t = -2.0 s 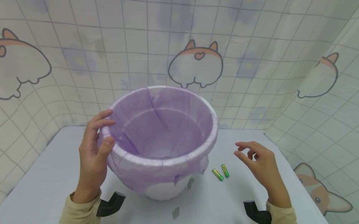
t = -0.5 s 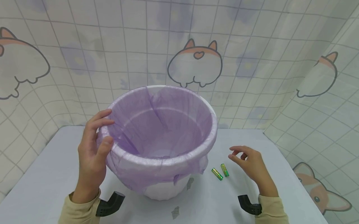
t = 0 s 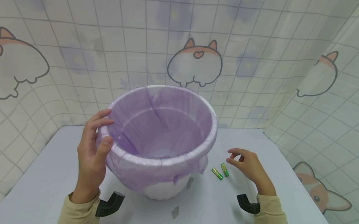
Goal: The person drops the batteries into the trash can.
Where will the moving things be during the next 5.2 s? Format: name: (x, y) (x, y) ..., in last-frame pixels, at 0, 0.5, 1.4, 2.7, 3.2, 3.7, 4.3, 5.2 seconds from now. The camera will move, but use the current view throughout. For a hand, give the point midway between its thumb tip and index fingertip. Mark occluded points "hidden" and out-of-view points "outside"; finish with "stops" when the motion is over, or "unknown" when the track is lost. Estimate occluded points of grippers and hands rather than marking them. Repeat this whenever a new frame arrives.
green and gold battery: (225, 170) (225, 170) (225, 170) (224, 165) (223, 160) (224, 155) (225, 152) (227, 148)
right hand: (225, 155) (223, 159) (221, 165) (221, 162) (221, 159) (223, 156) (224, 152) (226, 148)

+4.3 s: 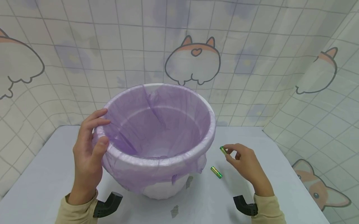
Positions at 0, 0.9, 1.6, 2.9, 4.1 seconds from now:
green and gold battery: (224, 151) (226, 146) (226, 144) (227, 139) (226, 133)
right hand: (223, 151) (225, 146) (226, 144) (226, 140) (226, 134)

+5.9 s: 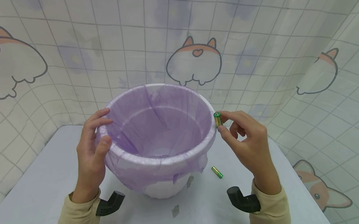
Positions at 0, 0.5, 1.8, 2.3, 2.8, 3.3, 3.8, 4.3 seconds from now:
green and gold battery: (218, 120) (212, 123) (160, 156) stops
right hand: (218, 122) (214, 122) (221, 126) (224, 129) (225, 134) (225, 140) (224, 143) (223, 147)

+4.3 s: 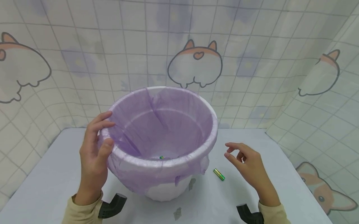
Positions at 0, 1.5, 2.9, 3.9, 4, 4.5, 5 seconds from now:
green and gold battery: (219, 174) (219, 175) (217, 167) (223, 151) (225, 150) (228, 145) (229, 136)
right hand: (224, 149) (217, 170) (215, 166) (222, 152) (223, 151) (227, 146) (228, 139)

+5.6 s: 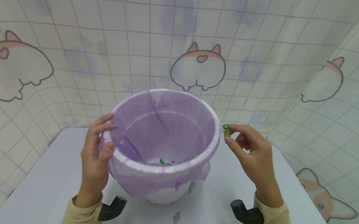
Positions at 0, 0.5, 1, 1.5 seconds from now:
green and gold battery: (227, 131) (220, 124) (215, 126) hidden
right hand: (226, 134) (221, 128) (215, 124) unknown

